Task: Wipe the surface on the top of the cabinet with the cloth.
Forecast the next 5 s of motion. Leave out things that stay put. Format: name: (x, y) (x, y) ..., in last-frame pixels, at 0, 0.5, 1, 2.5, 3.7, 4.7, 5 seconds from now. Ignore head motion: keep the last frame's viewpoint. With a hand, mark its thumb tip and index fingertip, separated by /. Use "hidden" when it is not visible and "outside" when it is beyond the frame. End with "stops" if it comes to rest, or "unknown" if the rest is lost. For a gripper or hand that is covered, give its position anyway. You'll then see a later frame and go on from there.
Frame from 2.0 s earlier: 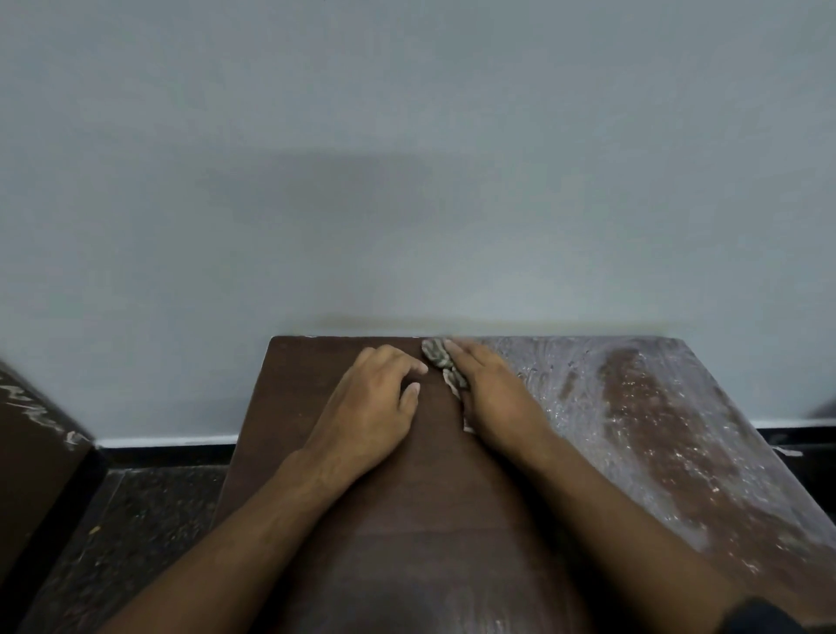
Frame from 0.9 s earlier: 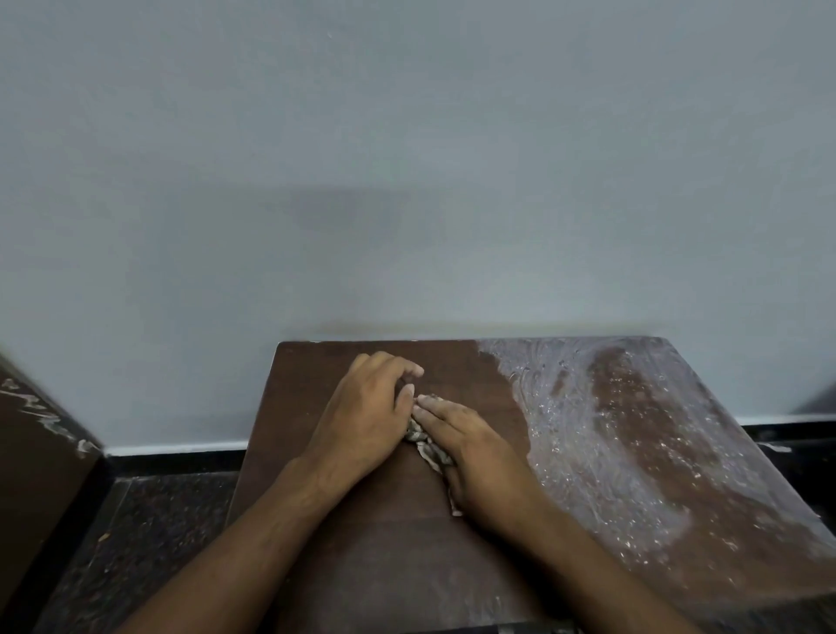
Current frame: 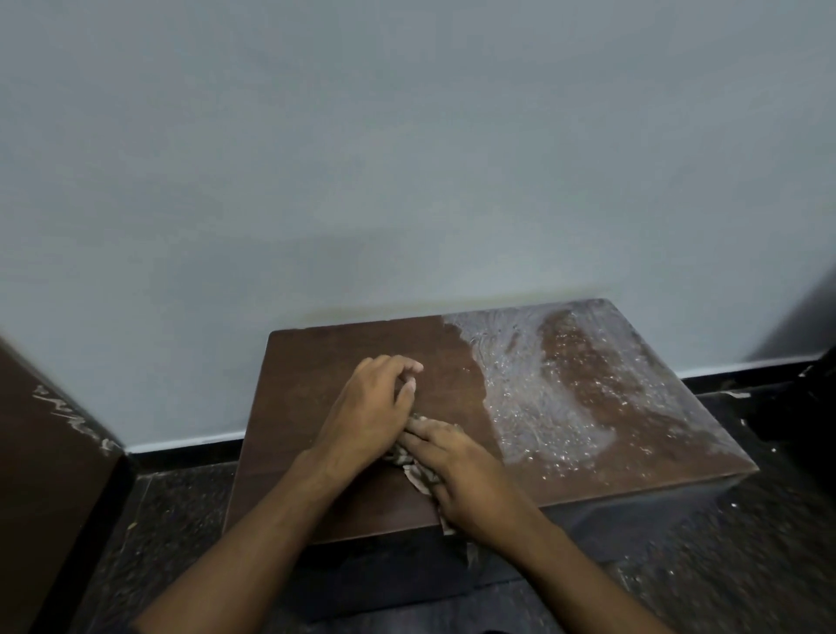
green and beige checked cloth: (418, 476) (436, 458) (433, 458) (437, 394) (438, 321) (468, 437) (460, 488)
left hand: (412, 379)/(424, 366) (423, 419)/(431, 399) (407, 397)/(419, 388) (430, 370)/(437, 358) (435, 341)/(435, 314) (451, 389)/(459, 371) (464, 388)/(474, 372)
right hand: (418, 463)/(392, 424) (434, 448)/(418, 409) (436, 451)/(417, 412) (432, 367)/(429, 347) (445, 325)/(444, 298) (474, 434)/(461, 393) (458, 482)/(441, 445)

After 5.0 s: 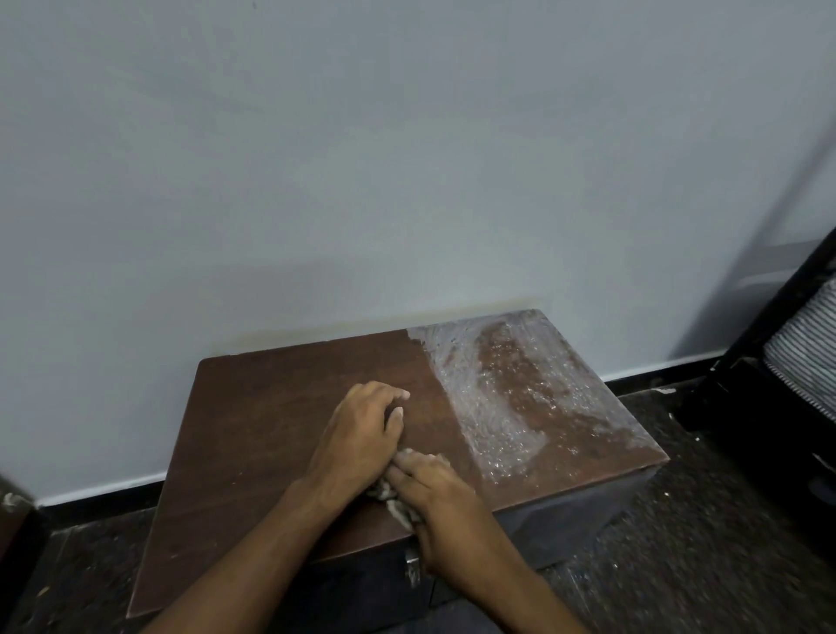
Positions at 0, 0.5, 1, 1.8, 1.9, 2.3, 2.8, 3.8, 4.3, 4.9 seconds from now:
green and beige checked cloth: (396, 506) (442, 471) (451, 439) (412, 339) (411, 357) (404, 352) (422, 335) (442, 426) (487, 448) (493, 440)
left hand: (398, 404)/(408, 387) (416, 404)/(426, 387) (420, 391)/(427, 377) (392, 332)/(405, 326) (390, 329)/(402, 326) (391, 333)/(402, 328) (404, 341)/(409, 326) (428, 380)/(439, 376) (457, 407)/(470, 404) (469, 404)/(481, 403)
right hand: (394, 500)/(376, 463) (456, 482)/(437, 437) (464, 450)/(451, 405) (410, 341)/(411, 321) (412, 355)/(407, 333) (405, 341)/(400, 322) (431, 338)/(431, 314) (451, 425)/(436, 390) (501, 466)/(484, 419) (513, 464)/(497, 414)

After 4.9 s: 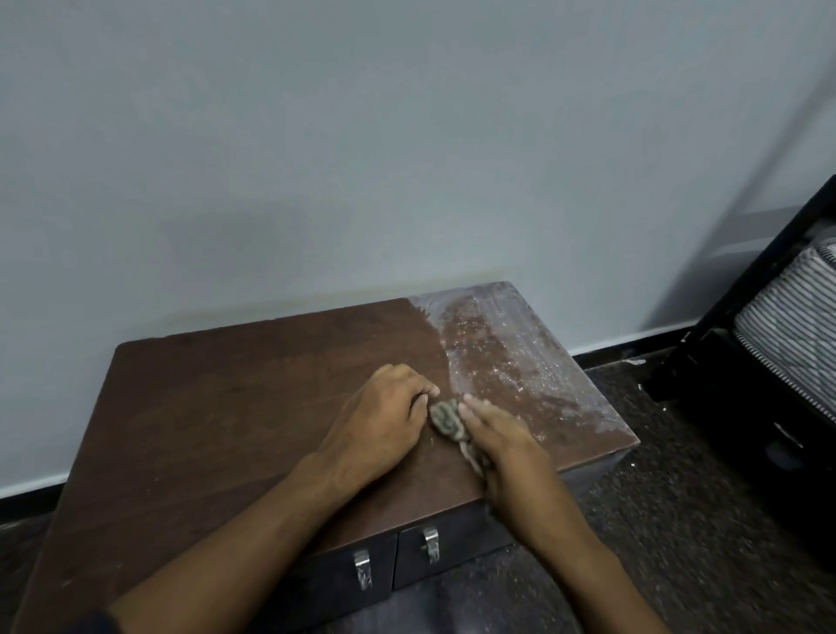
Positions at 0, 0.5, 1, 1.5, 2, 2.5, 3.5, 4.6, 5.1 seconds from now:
green and beige checked cloth: (453, 427) (446, 380) (429, 410) (425, 328) (413, 329) (417, 300) (456, 433) (506, 433) (514, 448)
left hand: (426, 390)/(440, 388) (421, 367)/(429, 354) (415, 365)/(419, 345) (417, 332)/(415, 314) (405, 307)/(400, 298) (402, 303)/(402, 290) (453, 386)/(459, 373) (496, 405)/(506, 395) (504, 408)/(515, 400)
right hand: (475, 453)/(458, 399) (458, 385)/(454, 346) (433, 407)/(422, 364) (428, 332)/(429, 303) (411, 326)/(403, 302) (423, 302)/(421, 282) (453, 409)/(445, 377) (507, 432)/(504, 389) (532, 476)/(517, 421)

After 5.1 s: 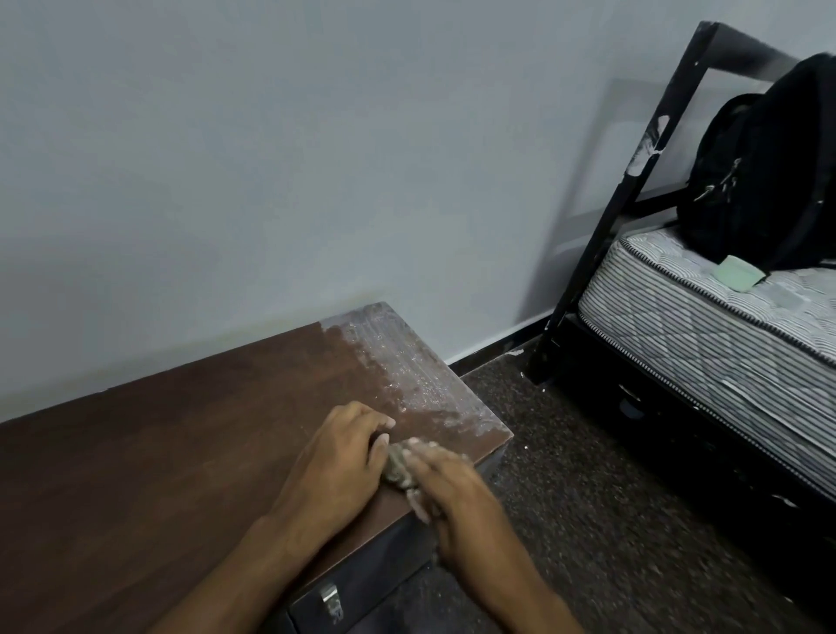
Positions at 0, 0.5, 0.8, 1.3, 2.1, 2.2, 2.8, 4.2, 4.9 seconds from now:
green and beige checked cloth: (401, 473) (476, 424) (475, 420) (427, 387) (371, 359) (359, 384) (371, 358) (368, 306) (383, 318)
left hand: (386, 435)/(396, 424) (429, 433)/(434, 427) (435, 433)/(439, 426) (392, 405)/(397, 387) (347, 372)/(347, 347) (344, 373)/(345, 350) (327, 361)/(334, 346) (362, 331)/(363, 311) (368, 347)/(371, 327)
right hand: (423, 497)/(401, 446) (488, 450)/(480, 399) (488, 444)/(484, 398) (431, 389)/(427, 358) (381, 365)/(372, 337) (369, 391)/(353, 363) (379, 365)/(372, 333) (372, 300)/(371, 299) (391, 325)/(387, 302)

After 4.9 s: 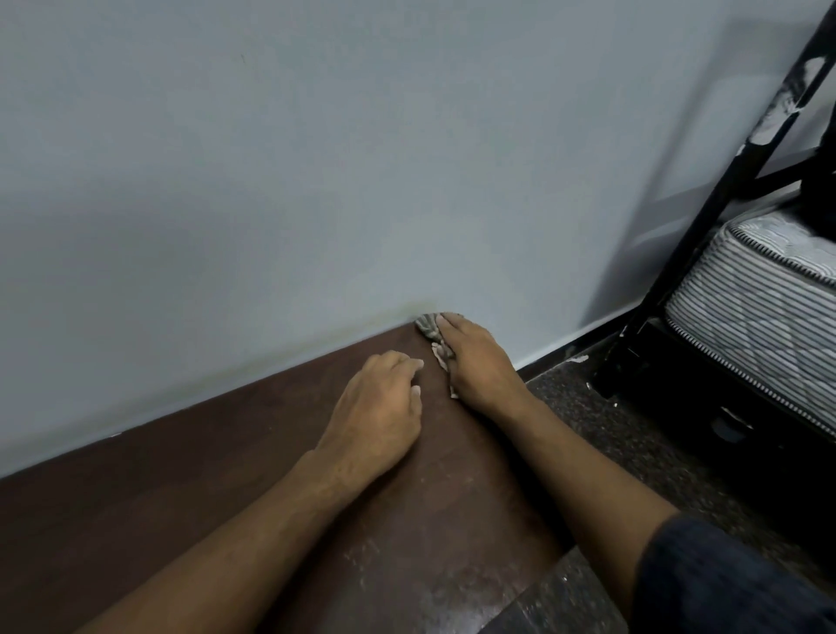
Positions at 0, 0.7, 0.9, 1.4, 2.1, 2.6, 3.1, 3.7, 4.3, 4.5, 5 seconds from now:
green and beige checked cloth: (435, 336) (482, 443) (512, 457) (456, 522) (385, 345) (422, 489) (509, 452) (508, 509) (605, 556) (506, 623) outside
left hand: (421, 380)/(424, 352) (479, 467)/(483, 451) (496, 471)/(498, 470) (444, 445)/(449, 435) (363, 373)/(367, 364) (397, 401)/(400, 379) (472, 489)/(474, 467) outside outside outside outside
right hand: (446, 345)/(439, 316) (497, 466)/(489, 415) (530, 483)/(519, 429) (455, 510)/(436, 447) (395, 354)/(377, 328) (419, 471)/(390, 426) (520, 472)/(507, 418) (520, 523)/(537, 458) (600, 554)/(627, 515) (509, 624)/(547, 581) outside/(518, 596)

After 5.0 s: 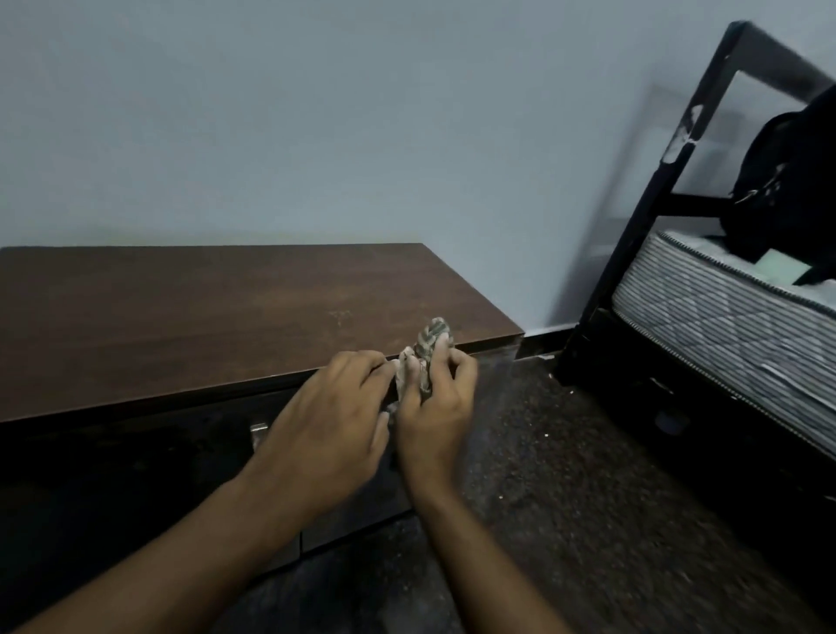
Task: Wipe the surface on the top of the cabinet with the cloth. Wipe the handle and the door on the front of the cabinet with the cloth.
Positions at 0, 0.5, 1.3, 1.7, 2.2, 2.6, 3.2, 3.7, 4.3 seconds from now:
green and beige checked cloth: (419, 359) (496, 357) (269, 371) (128, 404) outside (358, 395) (251, 497) (284, 506) (253, 494)
left hand: (384, 420)/(390, 368) (428, 417)/(435, 366) (35, 478)/(55, 452) outside outside (237, 497)/(255, 470) (241, 484)/(259, 474) (253, 507)/(247, 520) (228, 483)/(241, 467)
right hand: (414, 360)/(441, 335) (506, 340)/(525, 334) (280, 403)/(274, 360) (159, 434)/(121, 402) outside (356, 411)/(375, 354) (257, 466)/(254, 456) (311, 448)/(293, 480) (268, 452)/(272, 431)

